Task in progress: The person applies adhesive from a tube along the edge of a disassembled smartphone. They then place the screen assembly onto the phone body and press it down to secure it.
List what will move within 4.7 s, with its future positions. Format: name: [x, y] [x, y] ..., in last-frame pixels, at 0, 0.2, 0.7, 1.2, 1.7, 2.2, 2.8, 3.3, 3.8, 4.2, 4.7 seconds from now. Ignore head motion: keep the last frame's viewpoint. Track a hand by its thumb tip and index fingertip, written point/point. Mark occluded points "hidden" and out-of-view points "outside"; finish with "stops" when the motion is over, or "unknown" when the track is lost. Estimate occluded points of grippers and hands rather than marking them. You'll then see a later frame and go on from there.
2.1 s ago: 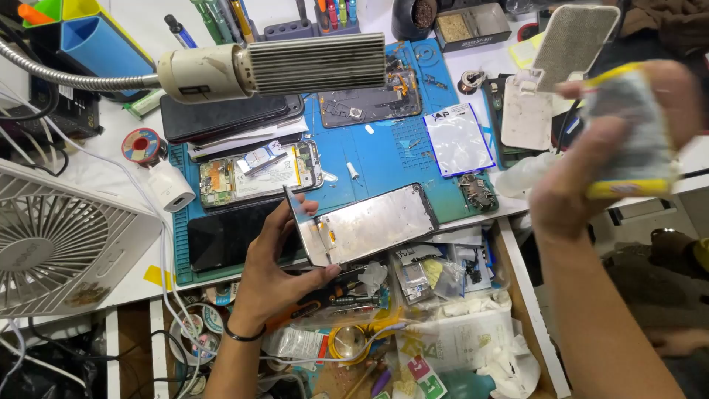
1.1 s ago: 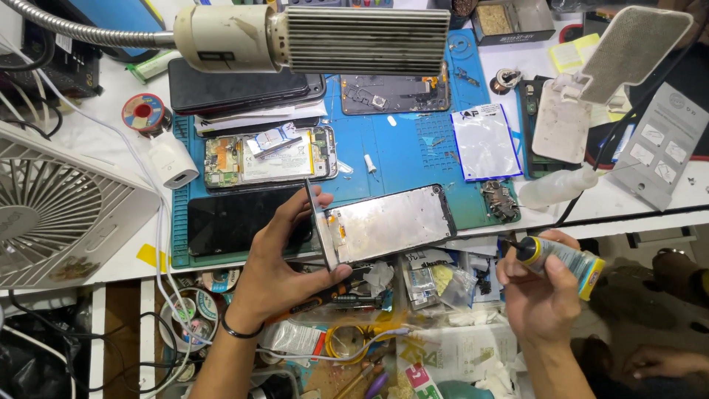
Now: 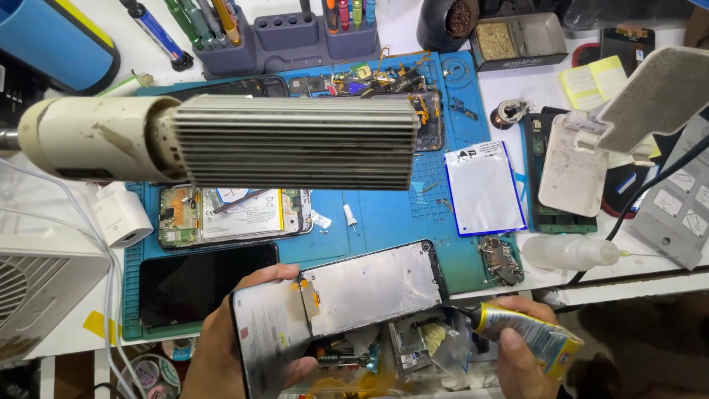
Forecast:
yellow and silver adhesive tube: [532, 336] [533, 332] [554, 329] [596, 334] [510, 285] [512, 272] [503, 270] stops
disassembled smartphone with attached screen: [349, 295] [351, 291] [351, 298] [349, 309] [349, 321] [353, 314] [352, 310] stops
left hand: [319, 358]/[285, 274] [319, 355]/[276, 268] [312, 366]/[286, 278] [310, 363]/[275, 271] [308, 369]/[275, 277] [311, 366]/[282, 281] stops
right hand: [509, 334]/[505, 305] [511, 332]/[510, 302] [531, 323]/[533, 295] [569, 320]/[572, 287] [494, 286]/[494, 258] [494, 272]/[489, 253] [488, 270]/[480, 250] [485, 269]/[476, 254] stops

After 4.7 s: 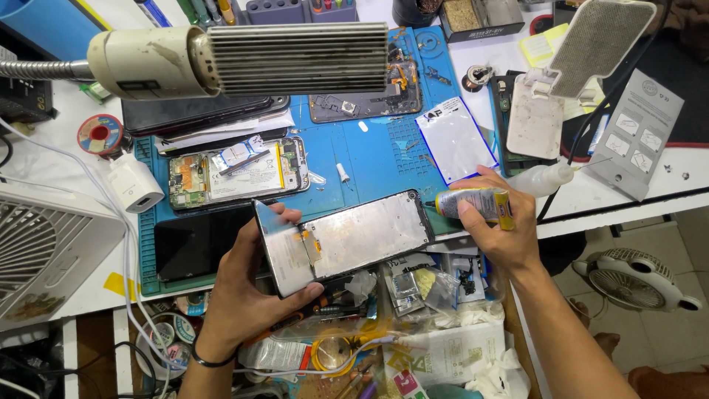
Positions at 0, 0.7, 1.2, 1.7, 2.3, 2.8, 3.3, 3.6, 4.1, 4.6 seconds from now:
yellow and silver adhesive tube: [474, 204] [475, 205] [475, 206] [476, 206] [475, 206] [475, 206] [484, 202] [490, 195] [562, 140] [531, 202]
right hand: [460, 203]/[453, 195] [462, 204]/[454, 199] [462, 205]/[455, 199] [462, 205]/[455, 198] [463, 204]/[456, 197] [462, 205]/[454, 196] [472, 202]/[467, 186] [478, 194]/[472, 174] [550, 133]/[560, 97] outside

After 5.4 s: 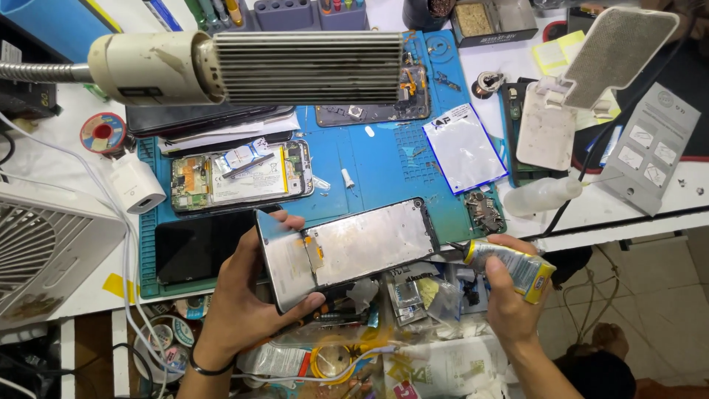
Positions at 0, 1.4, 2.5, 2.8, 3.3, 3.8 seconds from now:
yellow and silver adhesive tube: [512, 267] [499, 260] [496, 254] stops
right hand: [492, 260]/[495, 242] [483, 255]/[487, 241] [481, 249]/[481, 235] stops

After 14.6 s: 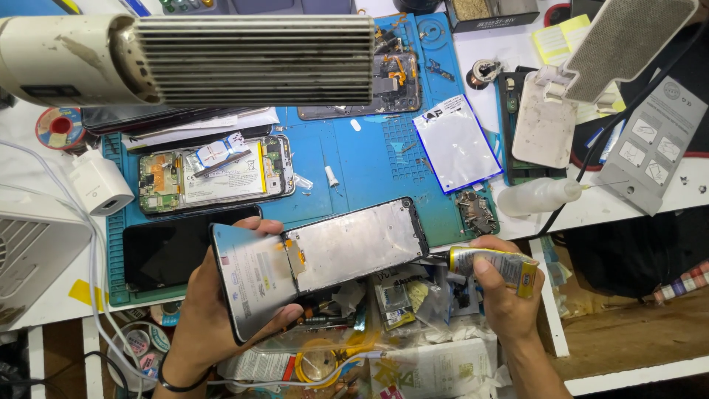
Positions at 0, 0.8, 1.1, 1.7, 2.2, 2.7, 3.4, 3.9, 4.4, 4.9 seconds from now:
yellow and silver adhesive tube: [493, 266] [489, 267] [491, 270] [525, 298] [399, 307] [367, 315] [364, 311] stops
disassembled smartphone with attached screen: [335, 248] [334, 247] [334, 248] [329, 256] [327, 261] [330, 247] stops
right hand: [480, 263]/[473, 247] [476, 265]/[470, 249] [479, 267]/[471, 251] [509, 295]/[507, 273] [382, 302]/[384, 284] [354, 311]/[355, 293] [351, 309]/[354, 289] stops

